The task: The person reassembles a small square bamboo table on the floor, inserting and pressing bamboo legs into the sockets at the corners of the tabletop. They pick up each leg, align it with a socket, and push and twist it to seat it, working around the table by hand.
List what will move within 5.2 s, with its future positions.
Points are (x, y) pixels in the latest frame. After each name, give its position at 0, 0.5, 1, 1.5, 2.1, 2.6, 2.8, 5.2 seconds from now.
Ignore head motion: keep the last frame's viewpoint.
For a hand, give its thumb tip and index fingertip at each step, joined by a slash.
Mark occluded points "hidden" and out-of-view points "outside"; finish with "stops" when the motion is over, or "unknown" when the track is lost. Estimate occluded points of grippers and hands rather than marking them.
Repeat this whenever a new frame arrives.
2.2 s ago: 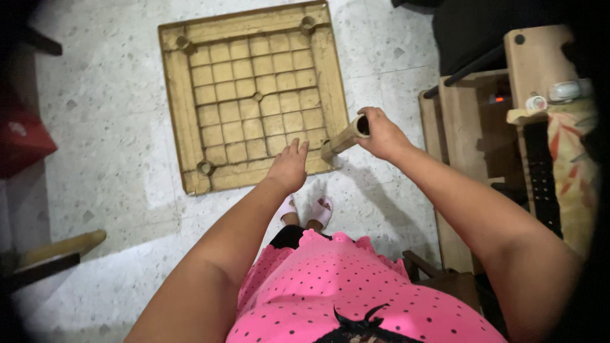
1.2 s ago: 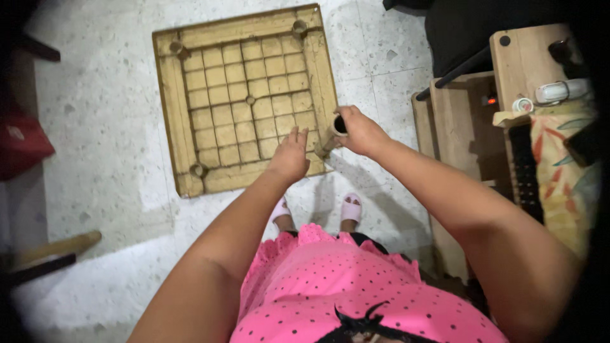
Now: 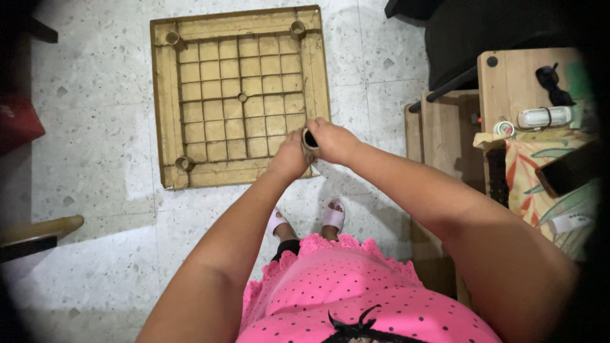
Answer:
left hand: (313, 154)/(302, 126) (305, 151)/(301, 137) (309, 154)/(293, 127) (313, 152)/(301, 125) (315, 153)/(300, 126) (314, 162)/(301, 125) (314, 163)/(300, 128) (314, 124)/(308, 112)
right hand: (313, 151)/(310, 126) (308, 144)/(302, 136) (310, 143)/(301, 134) (313, 151)/(306, 128) (315, 148)/(299, 124) (317, 143)/(299, 122) (315, 146)/(297, 120) (288, 124)/(299, 120)

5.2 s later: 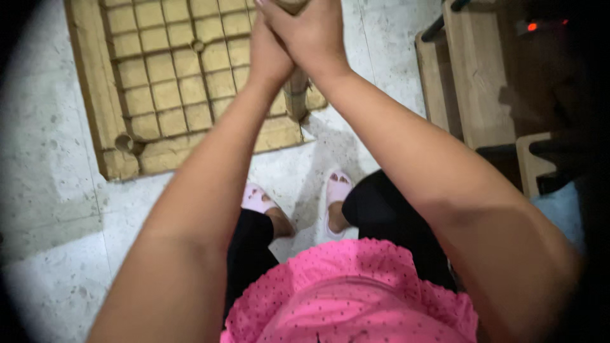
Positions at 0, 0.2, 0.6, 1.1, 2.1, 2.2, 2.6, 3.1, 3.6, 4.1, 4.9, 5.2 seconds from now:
left hand: (310, 10)/outside (302, 5)/outside (312, 3)/outside (311, 9)/outside (320, 18)/outside (314, 11)/outside outside outside (319, 15)/outside (319, 20)/outside (314, 23)/outside (321, 28)/outside
right hand: outside (259, 6)/outside (254, 1)/outside (258, 9)/outside outside outside unknown

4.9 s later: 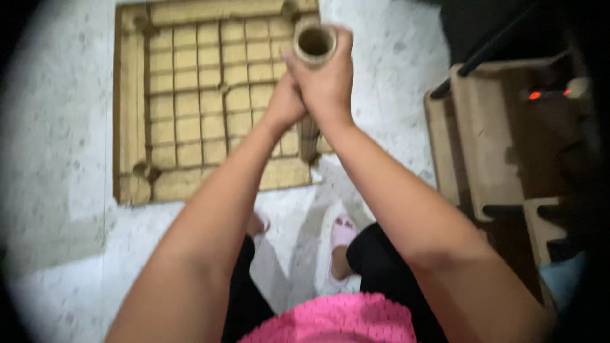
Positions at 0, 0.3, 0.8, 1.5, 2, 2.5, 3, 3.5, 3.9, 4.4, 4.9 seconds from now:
left hand: (331, 85)/(326, 53) (337, 89)/(309, 60) (329, 73)/(321, 67) (342, 89)/(315, 57) (334, 75)/(313, 68) (337, 93)/(330, 67) (346, 77)/(312, 55) (335, 85)/(325, 58) (342, 88)/(323, 58) (343, 83)/(318, 68) (337, 97)/(335, 72)
right hand: (284, 54)/(324, 29) (297, 80)/(322, 21) (299, 76)/(312, 39) (306, 76)/(336, 25) (305, 70)/(321, 34) (298, 69)/(334, 43) (307, 59)/(311, 5) (303, 54)/(326, 30) (304, 69)/(332, 18) (305, 68)/(315, 34) (301, 62)/(330, 41)

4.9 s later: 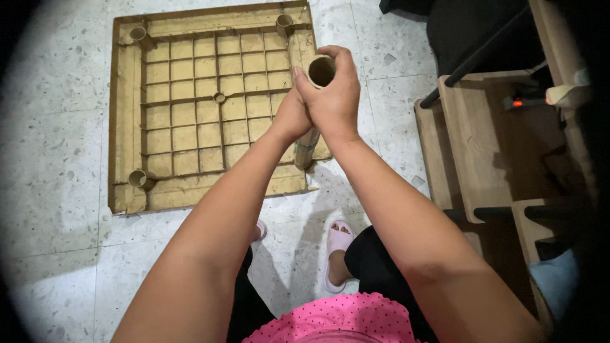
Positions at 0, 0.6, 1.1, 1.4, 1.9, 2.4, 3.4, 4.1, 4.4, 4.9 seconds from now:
left hand: (331, 104)/(329, 82) (335, 95)/(296, 67) (320, 86)/(316, 74) (323, 91)/(317, 74) (325, 87)/(307, 71) (318, 93)/(312, 75) (313, 91)/(302, 81) (327, 98)/(300, 67) (324, 86)/(290, 69) (316, 94)/(301, 75)
right hand: (297, 72)/(324, 53) (299, 90)/(319, 30) (291, 77)/(317, 44) (290, 76)/(321, 46) (295, 85)/(306, 45) (286, 72)/(310, 49) (282, 80)/(301, 51) (285, 93)/(314, 32) (286, 90)/(297, 40) (279, 80)/(298, 49)

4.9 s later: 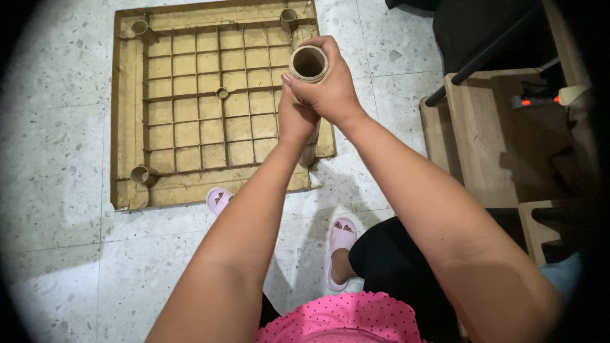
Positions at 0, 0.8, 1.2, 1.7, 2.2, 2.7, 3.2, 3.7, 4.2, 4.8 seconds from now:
left hand: (322, 92)/(307, 73) (334, 103)/(289, 77) (323, 98)/(304, 84) (327, 105)/(314, 76) (329, 87)/(301, 75) (323, 96)/(316, 77) (332, 92)/(300, 60) (322, 82)/(309, 64) (332, 90)/(313, 59) (271, 81)/(264, 89)
right hand: (285, 78)/(305, 46) (293, 93)/(310, 27) (284, 83)/(303, 53) (280, 77)/(312, 48) (285, 78)/(300, 31) (281, 67)/(309, 41) (284, 79)/(317, 13) (282, 66)/(304, 37) (285, 62)/(317, 26) (326, 59)/(338, 59)

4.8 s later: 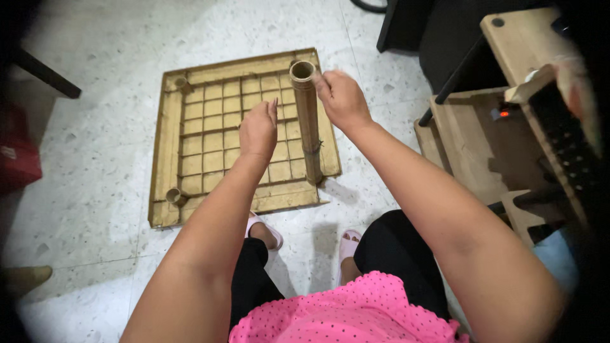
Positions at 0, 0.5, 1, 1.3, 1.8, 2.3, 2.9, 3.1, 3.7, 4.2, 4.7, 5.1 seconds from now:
left hand: (275, 102)/(271, 110) (294, 130)/(275, 87) (278, 99)/(256, 60) (258, 85)/(236, 52) (183, 61)/(148, 14) (171, 16)/outside (131, 41)/(107, 46) (71, 95)/(76, 115) outside outside outside outside
right hand: (312, 82)/(323, 83) (309, 121)/(312, 75) (294, 88)/(294, 47) (283, 64)/(287, 27) (259, 15)/outside outside outside (136, 16)/(141, 13) outside outside outside outside

